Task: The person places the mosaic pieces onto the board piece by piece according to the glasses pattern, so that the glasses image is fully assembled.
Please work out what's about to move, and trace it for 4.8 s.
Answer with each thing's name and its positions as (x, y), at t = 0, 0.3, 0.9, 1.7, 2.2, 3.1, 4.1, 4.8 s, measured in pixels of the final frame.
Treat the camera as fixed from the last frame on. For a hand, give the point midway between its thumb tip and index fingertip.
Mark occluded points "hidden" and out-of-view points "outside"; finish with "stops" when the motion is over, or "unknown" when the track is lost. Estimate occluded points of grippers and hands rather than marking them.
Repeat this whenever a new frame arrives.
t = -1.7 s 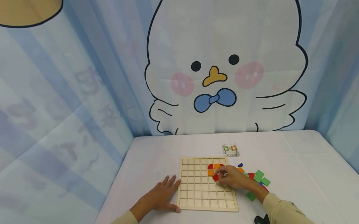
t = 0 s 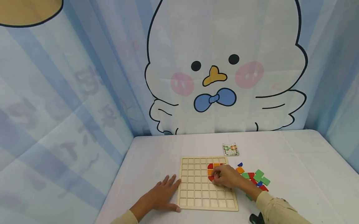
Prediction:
orange square tile: (240, 170) (240, 170) (240, 170) (240, 170) (240, 170) (234, 169) (223, 177) (218, 178)
right hand: (213, 178) (215, 177) (236, 168) (239, 169) (238, 169) (233, 169) (224, 176) (219, 178)

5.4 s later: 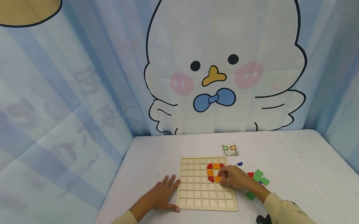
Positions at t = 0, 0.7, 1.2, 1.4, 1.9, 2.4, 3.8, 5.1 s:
red quarter-circle tile: hidden hidden (251, 176) (251, 176) (251, 175) (250, 175) (241, 173) (226, 177)
right hand: (219, 180) (222, 174) (242, 170) (247, 173) (248, 175) (248, 176) (237, 173) (224, 178)

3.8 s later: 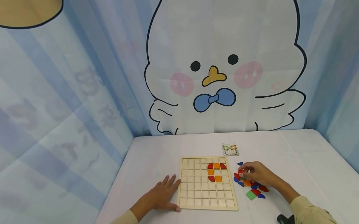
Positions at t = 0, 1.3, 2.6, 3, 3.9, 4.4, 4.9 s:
red quarter-circle tile: (241, 172) (227, 177) stops
right hand: (238, 173) (225, 177) (224, 179) (225, 179) (231, 172) (242, 176) (244, 181)

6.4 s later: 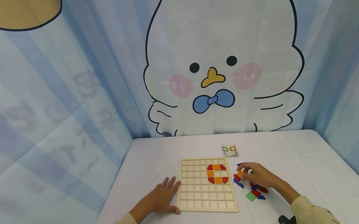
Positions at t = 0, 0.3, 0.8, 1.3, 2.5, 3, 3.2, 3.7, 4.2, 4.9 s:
orange square tile: (241, 174) (238, 171) (231, 171) (226, 173) stops
right hand: (238, 174) (236, 172) (230, 172) (225, 173) (225, 173) (237, 161) (240, 162) stops

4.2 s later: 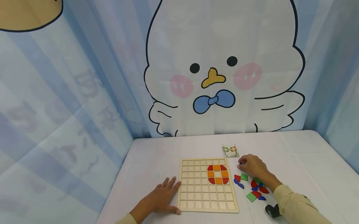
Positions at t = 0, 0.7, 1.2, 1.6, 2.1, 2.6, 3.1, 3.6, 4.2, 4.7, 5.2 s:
blue semicircle tile: (241, 164) (240, 163) (239, 166) (238, 167) (232, 182) (226, 187) stops
right hand: (239, 164) (239, 165) (238, 167) (236, 168) (231, 182) (225, 189) (225, 189) (225, 189) (226, 188) (224, 186) (233, 177)

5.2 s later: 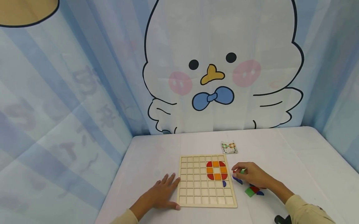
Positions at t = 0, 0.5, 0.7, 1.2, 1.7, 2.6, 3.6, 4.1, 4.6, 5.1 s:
blue semicircle tile: (240, 181) (238, 180) (238, 180) (238, 180) (233, 185) (230, 190) (227, 192) stops
right hand: (232, 173) (237, 179) (237, 181) (236, 182) (232, 185) (228, 191) stops

